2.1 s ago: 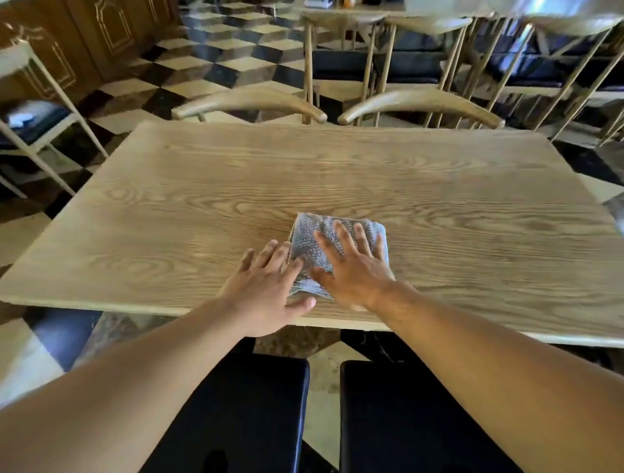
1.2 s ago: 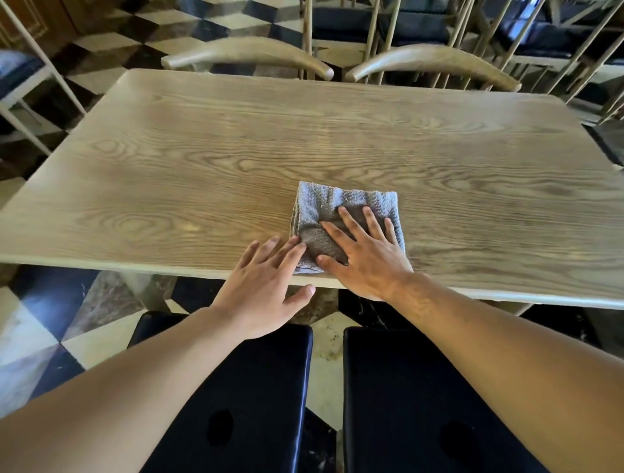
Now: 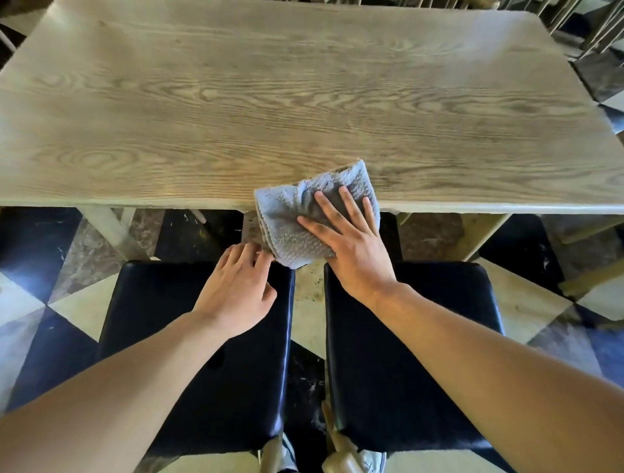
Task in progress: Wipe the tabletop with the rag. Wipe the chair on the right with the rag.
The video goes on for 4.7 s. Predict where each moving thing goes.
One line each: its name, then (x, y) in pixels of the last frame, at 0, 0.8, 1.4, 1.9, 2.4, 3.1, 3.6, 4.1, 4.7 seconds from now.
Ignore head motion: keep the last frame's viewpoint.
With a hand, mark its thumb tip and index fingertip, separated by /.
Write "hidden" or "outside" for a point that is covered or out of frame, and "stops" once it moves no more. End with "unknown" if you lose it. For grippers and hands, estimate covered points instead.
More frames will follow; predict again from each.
grey folded rag: (316, 214) (480, 334) (534, 302) (482, 275) (461, 272) (355, 286) (380, 315) (381, 318) (351, 278)
left hand: (265, 285)/(265, 261) (365, 309)/(370, 279) (441, 296)/(439, 271) (409, 299)/(407, 272) (391, 306)/(388, 273) (318, 301)/(314, 289) (327, 295)/(322, 281) (323, 306)/(317, 288) (312, 313)/(304, 297)
right hand: (328, 250)/(304, 213) (494, 338)/(492, 313) (548, 306)/(547, 288) (487, 270)/(489, 259) (435, 270)/(444, 256) (338, 310)/(333, 286) (378, 343)/(365, 316) (371, 343)/(363, 315) (326, 291)/(330, 268)

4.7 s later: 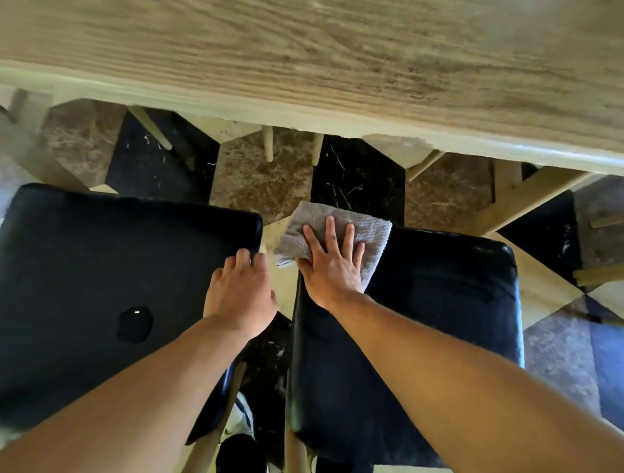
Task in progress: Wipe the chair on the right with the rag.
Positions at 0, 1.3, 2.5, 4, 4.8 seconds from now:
grey folded rag: (334, 242) (381, 265) (500, 319) (335, 313) (331, 354)
left hand: (272, 287)/(263, 263) (355, 285)/(352, 261) (383, 313)/(387, 279) (265, 321)/(271, 305) (273, 355)/(286, 333)
right hand: (298, 256)/(307, 225) (372, 294)/(374, 258) (474, 333)/(500, 311) (286, 331)/(320, 283) (318, 397)/(303, 362)

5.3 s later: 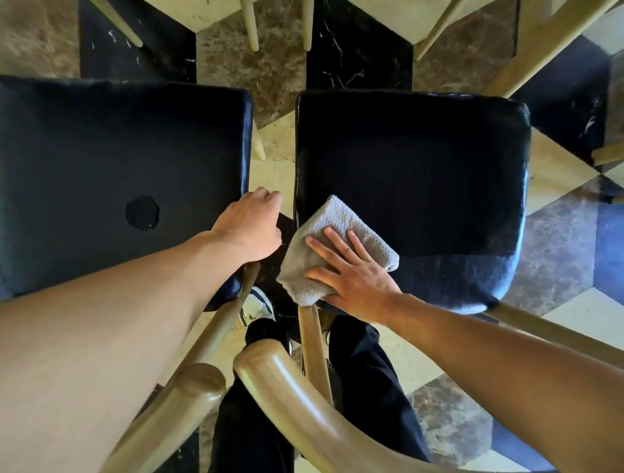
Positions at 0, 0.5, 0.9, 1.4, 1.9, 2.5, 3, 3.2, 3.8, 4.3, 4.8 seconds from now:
grey folded rag: (333, 252) (411, 275) (502, 242) (515, 228) (510, 268) (430, 290) (354, 287) (355, 288) (496, 262) (523, 170) (451, 103)
left hand: (271, 225)/(277, 201) (339, 198)/(346, 174) (391, 216)/(401, 192) (411, 233)/(435, 216) (377, 236)/(397, 218) (348, 244)/(366, 229) (339, 243)/(360, 237) (344, 244)/(356, 234) (400, 225)/(409, 213) (433, 198)/(450, 162) (355, 183)/(353, 153)
right hand: (322, 297)/(309, 273) (421, 306)/(394, 300) (490, 273)/(482, 256) (503, 248)/(509, 218) (484, 282)/(495, 265) (402, 289)/(418, 286) (319, 293)/(336, 270) (329, 292)/(345, 269) (500, 249)/(513, 252) (529, 149)/(540, 135) (411, 106)/(405, 86)

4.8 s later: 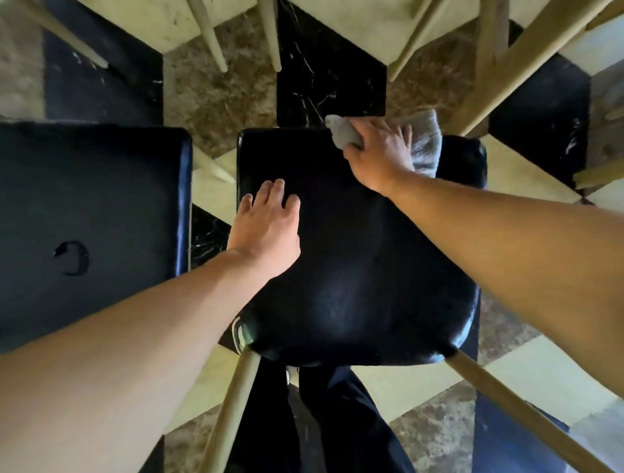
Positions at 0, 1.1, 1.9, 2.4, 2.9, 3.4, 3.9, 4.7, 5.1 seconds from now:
grey folded rag: (392, 141) (284, 304) (292, 218) (458, 257) (376, 307) (453, 252) (272, 342) (214, 446) (231, 363)
left hand: (288, 229)/(288, 196) (181, 284)/(204, 268) (205, 269)/(224, 261) (283, 260)/(292, 250) (334, 272)/(332, 265) (310, 268)/(308, 260) (246, 286)/(248, 282) (208, 288)/(205, 299) (214, 290)/(216, 294)
right hand: (350, 145)/(346, 122) (287, 353)/(253, 353) (280, 246)/(264, 198) (439, 292)/(453, 238) (339, 321)/(322, 282) (435, 281)/(439, 227) (282, 359)/(244, 319) outside/(173, 471) (249, 388)/(212, 364)

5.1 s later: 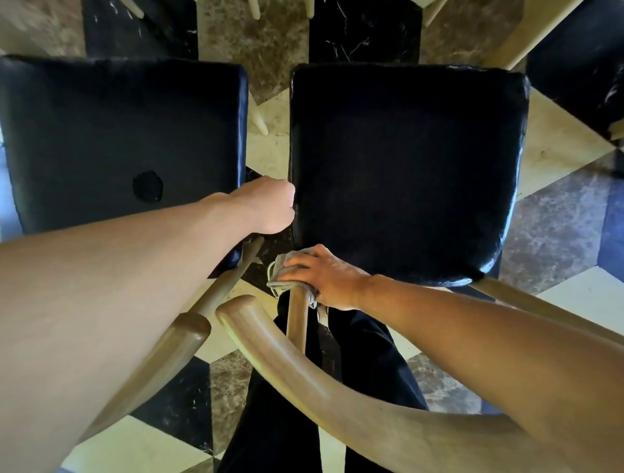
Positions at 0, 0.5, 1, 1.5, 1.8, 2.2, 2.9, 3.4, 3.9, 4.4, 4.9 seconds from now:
grey folded rag: (293, 276) (345, 295) (590, 318) (588, 316) (505, 283) (603, 314) (503, 293) (544, 289) outside outside outside
left hand: (283, 207)/(283, 213) (320, 186)/(318, 195) (377, 246)/(378, 251) (410, 231)/(411, 238) (414, 228)/(413, 233) (430, 226)/(426, 234) (409, 229)/(406, 235) (401, 222)/(394, 230) (518, 244)/(508, 252) outside outside/(569, 455)
right hand: (308, 297)/(277, 276) (360, 314)/(328, 301) outside/(578, 330) (584, 328)/(541, 308) (512, 288)/(485, 276) outside/(608, 349) (497, 299)/(491, 249) (559, 275)/(547, 272) outside outside outside

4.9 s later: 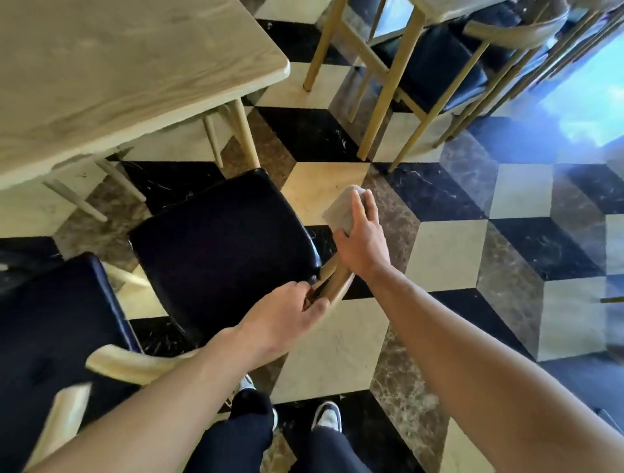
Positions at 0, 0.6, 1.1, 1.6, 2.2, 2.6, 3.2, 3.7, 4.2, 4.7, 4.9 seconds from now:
grey folded rag: (346, 212) (352, 249) (352, 209) (325, 297) (255, 345) (238, 357) (150, 359) (205, 358) (343, 248) (281, 341) (165, 388)
left hand: (328, 296)/(312, 307) (313, 337)/(308, 336) (318, 328)/(309, 314) (299, 348)/(279, 333) (202, 378)/(180, 378) (115, 380)/(116, 359) (78, 315)/(103, 330) (98, 311)/(109, 321) (244, 315)/(246, 330) (157, 406)/(153, 375) (100, 468)/(58, 435)
right hand: (338, 233)/(350, 192) (327, 275)/(355, 238) (342, 221)/(355, 183) (312, 332)/(303, 299) (203, 399)/(201, 351) (206, 411)/(185, 355) (116, 391)/(56, 362) (170, 387)/(196, 359) (328, 239)/(336, 249) (245, 331)/(264, 356) (126, 371)/(150, 381)

